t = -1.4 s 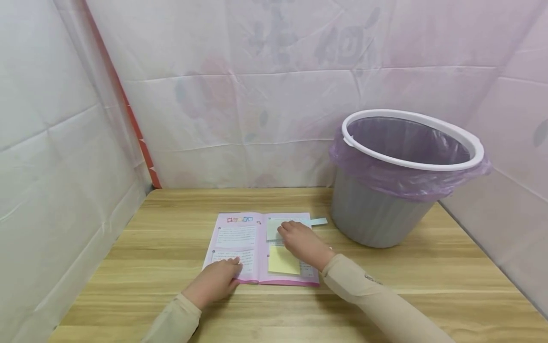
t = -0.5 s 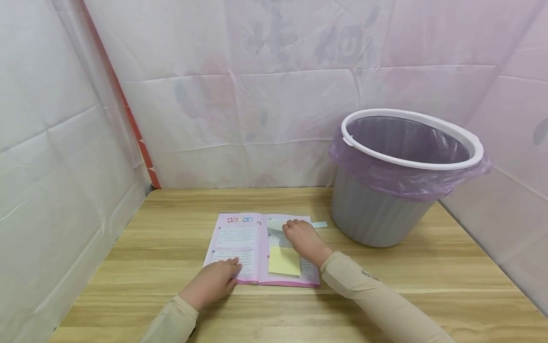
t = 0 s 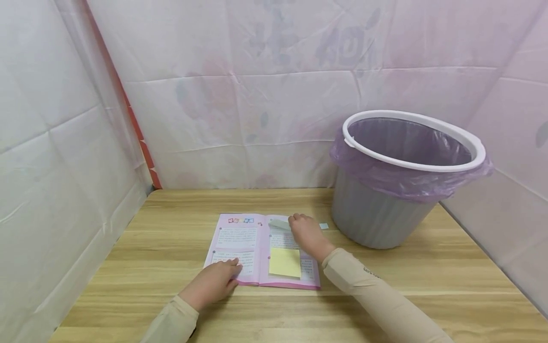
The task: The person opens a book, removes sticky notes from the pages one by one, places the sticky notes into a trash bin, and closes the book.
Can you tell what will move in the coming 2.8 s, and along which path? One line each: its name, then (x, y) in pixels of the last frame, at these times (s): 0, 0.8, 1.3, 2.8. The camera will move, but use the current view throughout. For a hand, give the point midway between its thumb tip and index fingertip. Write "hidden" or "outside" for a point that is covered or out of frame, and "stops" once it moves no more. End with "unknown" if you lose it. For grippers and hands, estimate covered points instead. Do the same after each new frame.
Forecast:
pale green square sticky note: (282, 225) (285, 216) (288, 212) (395, 133)
right hand: (303, 229) (306, 220) (310, 214) (431, 138)

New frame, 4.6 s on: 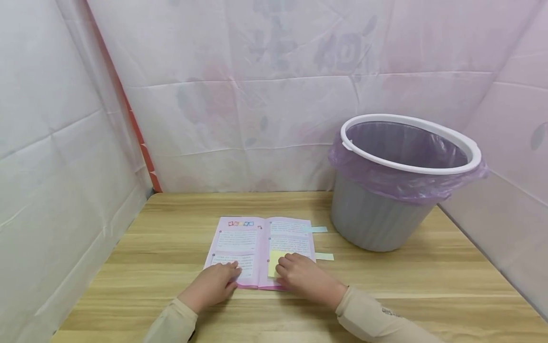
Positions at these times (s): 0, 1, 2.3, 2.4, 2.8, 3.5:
yellow square sticky note: hidden (285, 253) (297, 234) (297, 234) (298, 213) (388, 136)

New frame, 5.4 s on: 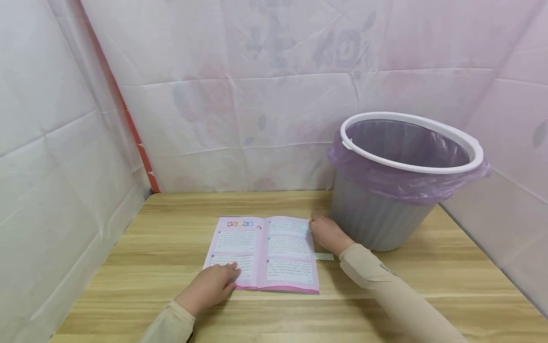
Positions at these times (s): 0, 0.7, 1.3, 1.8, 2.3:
light blue sticky tab: (307, 228) (306, 224) (310, 215) (323, 189) (398, 131)
right hand: (324, 231) (325, 229) (328, 219) (343, 185) (422, 127)

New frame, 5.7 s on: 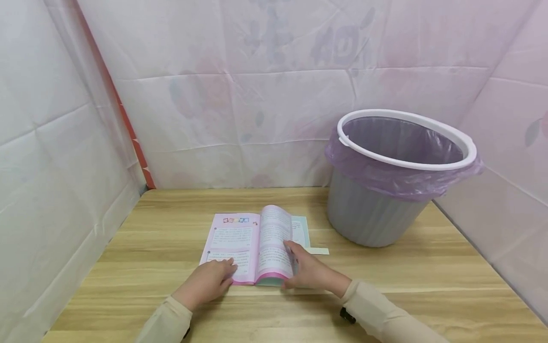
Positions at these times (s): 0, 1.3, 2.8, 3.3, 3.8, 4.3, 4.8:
yellow square sticky note: hidden (279, 240) (277, 238) (273, 232) (278, 227) (281, 221) (286, 213)
left hand: (241, 279) (252, 243) (241, 276) stops
right hand: (292, 266) (259, 261) (289, 248) (289, 239) (297, 232) (303, 225) (308, 216)

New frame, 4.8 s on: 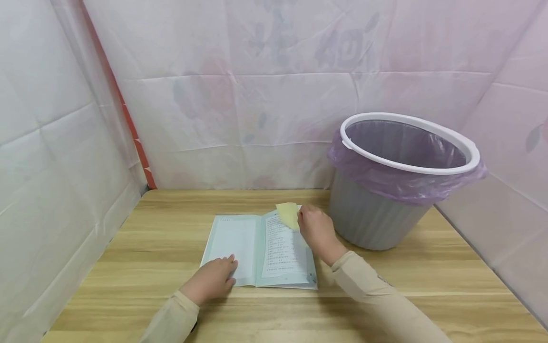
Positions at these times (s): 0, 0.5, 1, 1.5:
yellow square sticky note: (289, 215) (304, 200) (357, 162) (409, 154)
right hand: (310, 218) (326, 203) (382, 176) (438, 148)

